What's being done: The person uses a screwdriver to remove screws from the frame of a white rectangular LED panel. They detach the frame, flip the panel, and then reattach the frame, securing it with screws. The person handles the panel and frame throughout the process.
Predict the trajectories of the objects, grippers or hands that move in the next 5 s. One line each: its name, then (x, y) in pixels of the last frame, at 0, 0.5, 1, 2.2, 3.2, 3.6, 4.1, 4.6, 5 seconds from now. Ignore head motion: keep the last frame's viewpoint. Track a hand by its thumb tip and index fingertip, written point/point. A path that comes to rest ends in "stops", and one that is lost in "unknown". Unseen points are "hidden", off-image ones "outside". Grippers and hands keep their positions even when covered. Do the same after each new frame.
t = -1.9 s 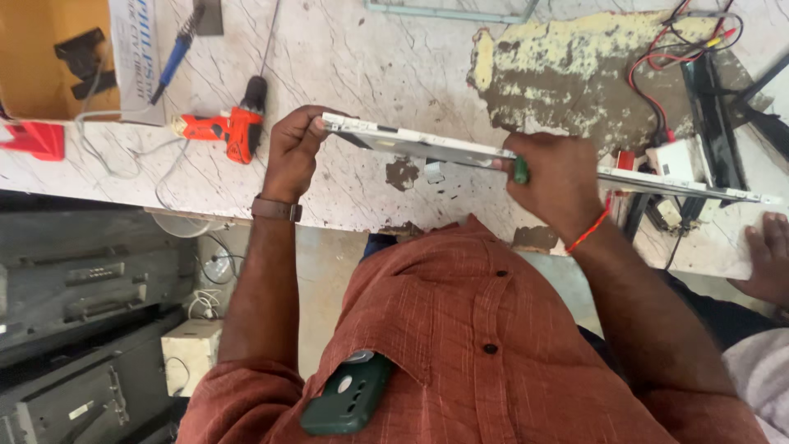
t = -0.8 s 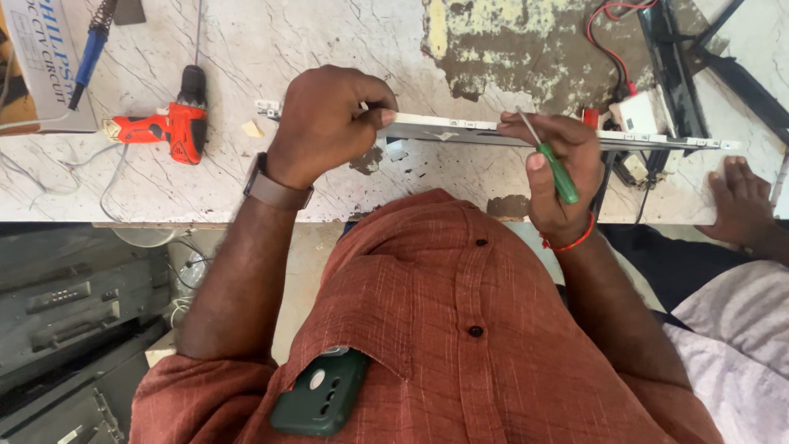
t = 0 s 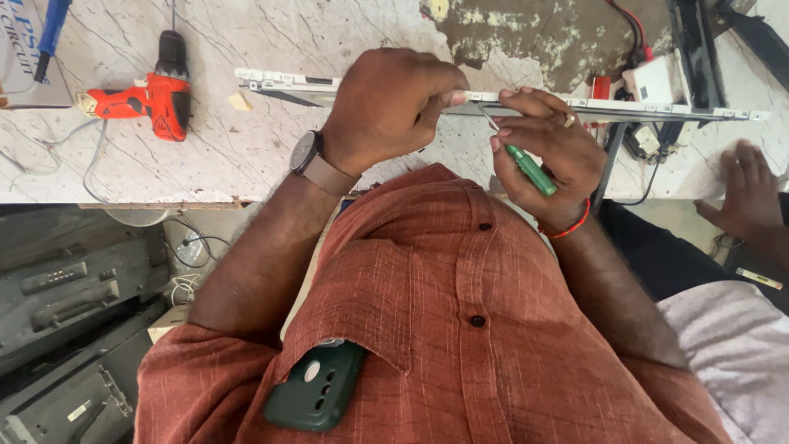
white-framed LED panel: (483, 102) (485, 102) (489, 101) (515, 109) (523, 108) stops
green-handled screwdriver: (520, 160) (515, 156) (511, 159) (601, 191) (589, 187) (592, 189) (591, 191) (580, 194) (624, 158)
left hand: (452, 92)/(455, 94) (451, 89)/(466, 86) (460, 91)/(459, 91) (512, 128)/(504, 110) (538, 110)/(537, 108) (538, 112)/(538, 108) (540, 113)/(535, 109) (538, 113)/(536, 113) (529, 108)/(527, 115)
right hand: (495, 137)/(501, 137) (493, 129)/(503, 133) (487, 129)/(498, 129) (578, 157)/(584, 149) (564, 150)/(572, 141) (565, 150)/(570, 143) (565, 151)/(570, 145) (557, 146)/(564, 141) (581, 132)/(585, 134)

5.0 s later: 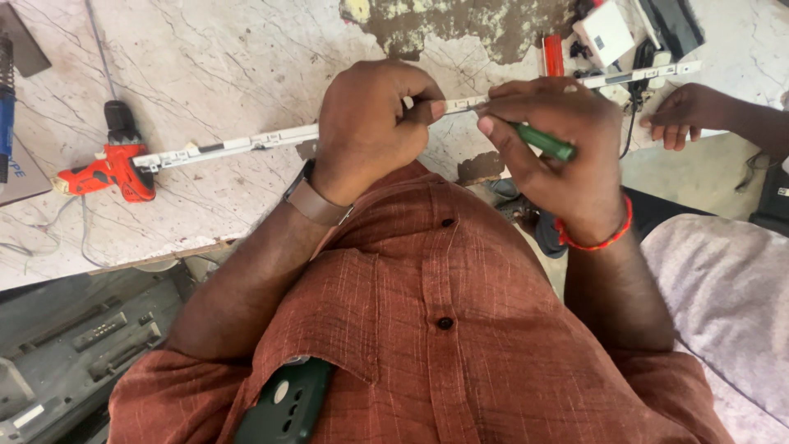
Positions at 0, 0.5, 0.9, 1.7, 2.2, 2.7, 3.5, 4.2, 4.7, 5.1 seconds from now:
white-framed LED panel: (425, 111) (425, 118) (429, 117) (426, 118) (434, 118) (436, 127) (437, 130) (434, 129) stops
green-handled screwdriver: (530, 134) (603, 168) (590, 166) (591, 169) (589, 164) (682, 169) (673, 177) (662, 179) (671, 174) (663, 180)
left hand: (435, 104)/(436, 111) (462, 117)/(454, 111) (505, 106)/(494, 104) (507, 107)/(498, 103) (506, 98)/(498, 102) (516, 113)/(514, 108) (595, 120)/(588, 102) (589, 118)/(589, 101) (588, 116)/(586, 104) (574, 118)/(590, 109)
right hand: (480, 120)/(489, 119) (576, 136)/(580, 131) (556, 133)/(566, 128) (556, 133)/(563, 127) (554, 126)/(558, 122) (663, 130)/(658, 125) (642, 136)/(647, 135) (632, 137)/(642, 131) (636, 138)/(645, 129) (623, 132)/(622, 133)

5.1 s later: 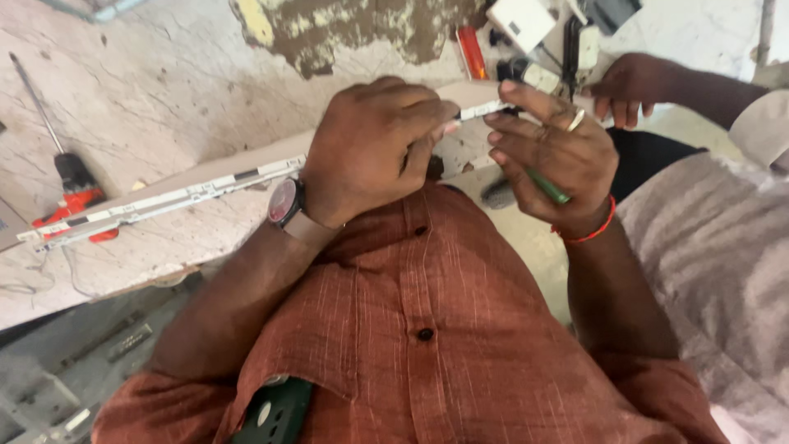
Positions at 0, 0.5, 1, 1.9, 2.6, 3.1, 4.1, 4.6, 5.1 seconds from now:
white-framed LED panel: (286, 162) (285, 161) (280, 159) (278, 165) (287, 166) (302, 145) (310, 128) outside outside
green-handled screwdriver: (535, 176) (550, 176) (543, 166) (538, 156) (642, 147) (595, 136) (532, 92) outside outside
left hand: (435, 125)/(450, 114) (445, 120)/(447, 110) (450, 118)/(450, 110) (436, 115)/(442, 116) (437, 111)/(461, 95) (412, 98)/(456, 86) (226, 148)/(263, 130) outside outside
right hand: (487, 132)/(489, 132) (495, 166)/(517, 139) (503, 146)/(515, 145) (503, 126)/(515, 130) (607, 119)/(622, 120) (568, 123)/(576, 108) (455, 92)/(445, 66) outside outside

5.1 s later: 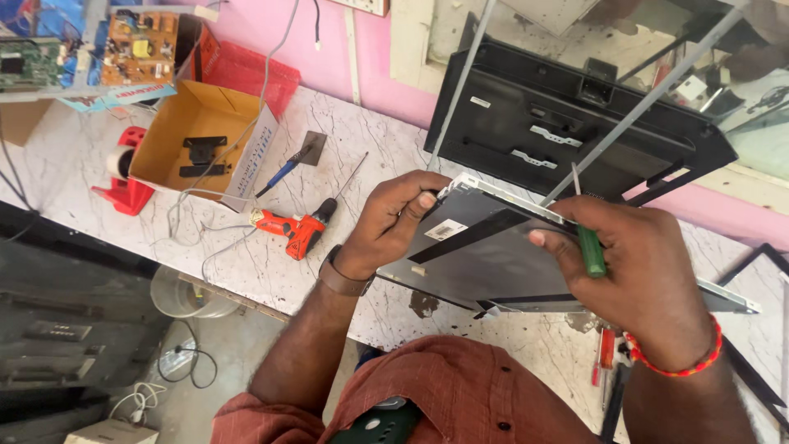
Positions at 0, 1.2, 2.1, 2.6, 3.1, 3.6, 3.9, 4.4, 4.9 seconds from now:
white-framed LED panel: (505, 259) (474, 265) (474, 263) (474, 262) (474, 263) (527, 262) (547, 262) (534, 264) (534, 263)
green-handled screwdriver: (588, 241) (515, 282) (517, 285) (516, 286) (526, 260) (654, 315) (634, 334) (599, 320) (603, 306)
left hand: (432, 197)/(449, 189) (442, 210)/(461, 210) (449, 213)/(471, 213) (450, 211)/(471, 210) (449, 209)/(469, 217) (438, 201)/(457, 206) (491, 217)/(492, 180) (514, 236)/(540, 222) (515, 237)/(539, 222)
right hand: (541, 242)/(559, 218) (488, 254)/(498, 246) (485, 244)/(494, 242) (486, 243)/(494, 245) (492, 235)/(499, 230) (618, 269)/(628, 275) (591, 283)/(609, 286) (564, 277)/(578, 278) (572, 257)/(578, 251)

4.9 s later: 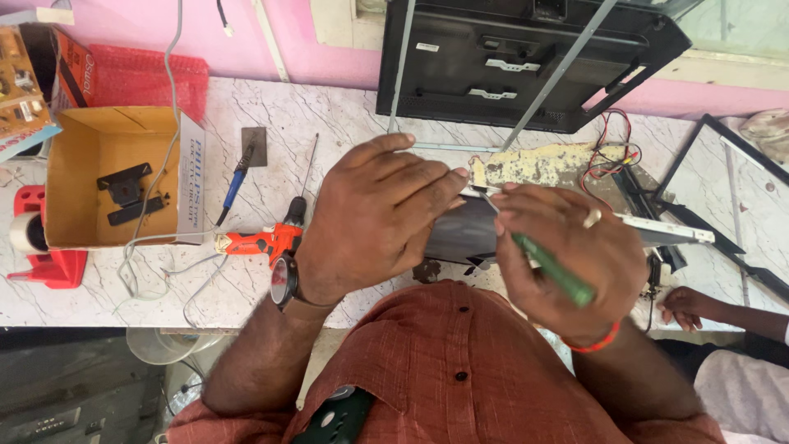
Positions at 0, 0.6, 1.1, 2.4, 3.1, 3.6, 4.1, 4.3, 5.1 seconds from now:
white-framed LED panel: (466, 226) (490, 222) (500, 221) (480, 217) (387, 199) (380, 195) (370, 200) (382, 195) (423, 177)
green-handled screwdriver: (540, 257) (665, 280) (654, 287) (765, 318) (635, 296) (601, 303) (593, 303) (653, 266) (581, 290)
left hand: (445, 200)/(464, 177) (437, 206)/(455, 180) (492, 219)/(498, 191) (519, 229)/(510, 205) (529, 234)/(530, 207) (527, 225)/(529, 196) (524, 224)/(531, 199) (523, 225)/(532, 203) (528, 204)/(524, 182)
right hand: (500, 210)/(501, 205) (623, 230)/(627, 235) (618, 238)/(624, 249) (720, 267)/(728, 269) (590, 258)/(601, 259) (567, 258)/(583, 254) (548, 261)/(557, 244) (589, 235)/(600, 230) (548, 257)/(570, 252)

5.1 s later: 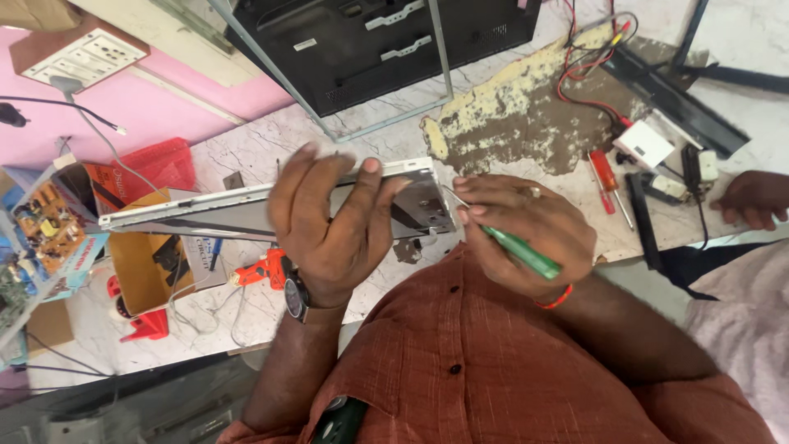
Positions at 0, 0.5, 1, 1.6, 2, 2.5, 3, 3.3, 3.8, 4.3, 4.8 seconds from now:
white-framed LED panel: (265, 210) (269, 205) (263, 209) (267, 230) (264, 245) (267, 248) (272, 247) (269, 242) (268, 243) (271, 244) (275, 232)
green-handled screwdriver: (505, 241) (488, 247) (463, 252) (460, 247) (489, 213) (479, 228) (492, 204) (478, 221) (457, 242) (490, 205) (479, 240)
left hand: (407, 177)/(378, 163) (407, 178)/(380, 162) (407, 177)/(379, 167) (398, 166)/(377, 176) (406, 182)/(377, 181) (400, 174)/(372, 185) (393, 166)/(365, 182) (395, 172)/(368, 189) (399, 172)/(388, 152) (391, 180)/(392, 147) (398, 178)/(397, 146)
right hand: (464, 218)/(475, 207) (445, 209)/(471, 210) (444, 206)/(466, 224) (441, 197)/(458, 215) (453, 179)/(471, 193) (443, 189)/(459, 201) (448, 177)/(464, 184) (437, 188)/(469, 201) (431, 193)/(441, 198) (444, 173)/(456, 180) (429, 202)/(457, 207)

